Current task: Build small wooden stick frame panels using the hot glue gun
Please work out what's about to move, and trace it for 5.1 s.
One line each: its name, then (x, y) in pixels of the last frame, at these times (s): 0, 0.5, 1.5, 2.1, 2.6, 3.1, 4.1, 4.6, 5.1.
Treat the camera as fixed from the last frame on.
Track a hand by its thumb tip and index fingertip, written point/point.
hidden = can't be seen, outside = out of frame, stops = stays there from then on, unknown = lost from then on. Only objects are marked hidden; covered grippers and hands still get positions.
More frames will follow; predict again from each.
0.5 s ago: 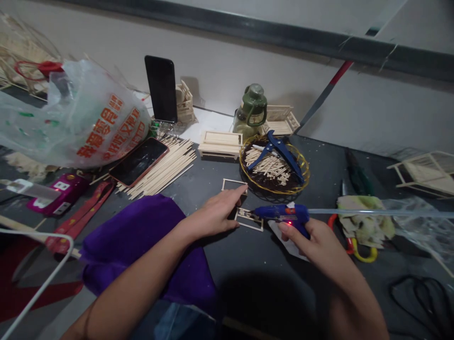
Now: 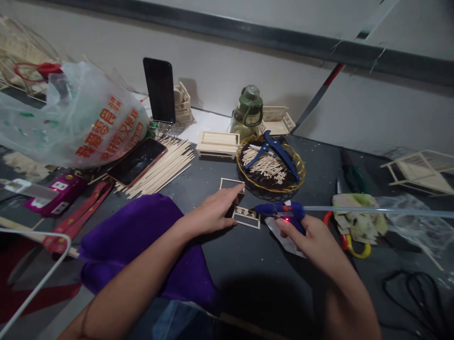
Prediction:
blue hot glue gun: (285, 212) (284, 211) (283, 210) (283, 211) (284, 211) (285, 212) (294, 213) stops
right hand: (277, 219)/(281, 230) (276, 218)/(281, 229) (276, 218)/(280, 226) (276, 219)/(278, 226) (276, 220)/(279, 227) (277, 221)/(281, 230) (286, 221)/(290, 234) (287, 221)/(294, 237) (286, 221)/(293, 233)

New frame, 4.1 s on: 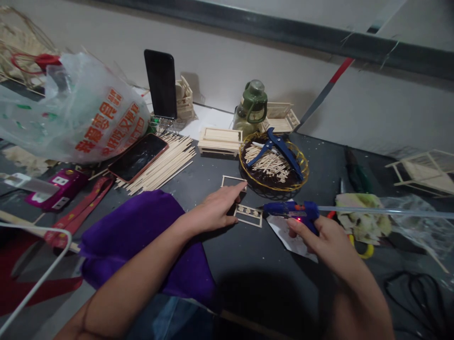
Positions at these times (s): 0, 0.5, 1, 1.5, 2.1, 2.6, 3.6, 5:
blue hot glue gun: (297, 212) (298, 212) (296, 211) (296, 211) (296, 211) (296, 212) (297, 213) (352, 239)
right hand: (289, 220)/(292, 233) (290, 220)/(296, 236) (289, 220)/(295, 232) (288, 220)/(292, 229) (288, 221)/(290, 227) (289, 222)/(293, 231) (289, 221)/(300, 237) (350, 248)/(344, 255)

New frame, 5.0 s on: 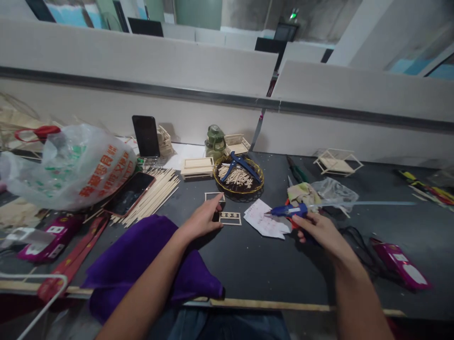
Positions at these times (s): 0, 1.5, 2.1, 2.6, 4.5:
blue hot glue gun: (293, 212) (280, 213) (283, 215) (284, 220) hidden
right hand: (293, 217)/(296, 226) (275, 234)/(277, 234) (290, 224)/(292, 231) (282, 228)/(287, 228) unknown

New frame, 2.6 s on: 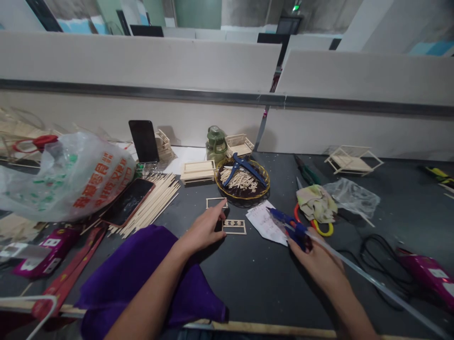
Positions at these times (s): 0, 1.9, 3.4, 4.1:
blue hot glue gun: (293, 228) hidden (280, 208) (280, 208)
wooden stick panel with lattice decoration: (234, 227) (234, 227) (235, 223) (234, 212)
left hand: (224, 234)/(228, 201) (224, 235)/(227, 201) (224, 231)/(228, 199) (224, 221)/(218, 190)

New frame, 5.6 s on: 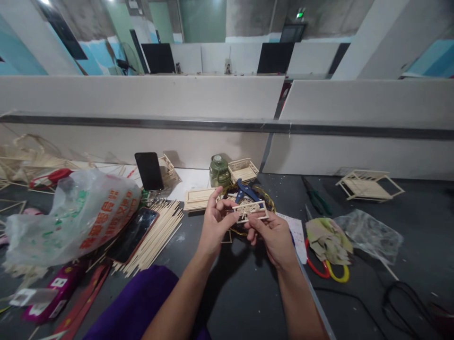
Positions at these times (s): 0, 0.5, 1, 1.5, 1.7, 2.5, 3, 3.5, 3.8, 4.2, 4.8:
wooden stick panel with lattice decoration: (250, 212) (246, 213) (245, 214) (245, 214) (244, 214) (244, 214) (241, 216) stops
right hand: (250, 218)/(249, 218) (245, 220)/(245, 219) (245, 220)/(245, 219) (245, 220)/(244, 219) (244, 220)/(244, 220) (244, 221)/(244, 220) (241, 223)/(241, 223) stops

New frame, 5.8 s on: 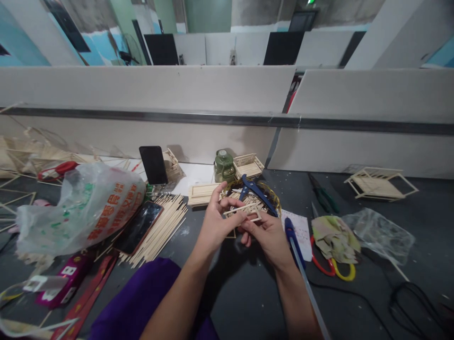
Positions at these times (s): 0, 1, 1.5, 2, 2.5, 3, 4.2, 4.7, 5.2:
left hand: (247, 211)/(226, 183) (246, 212)/(228, 185) (248, 215)/(229, 185) (246, 214)/(227, 183) (243, 214)/(225, 183) (243, 215)/(226, 183) (240, 213)/(225, 184) stops

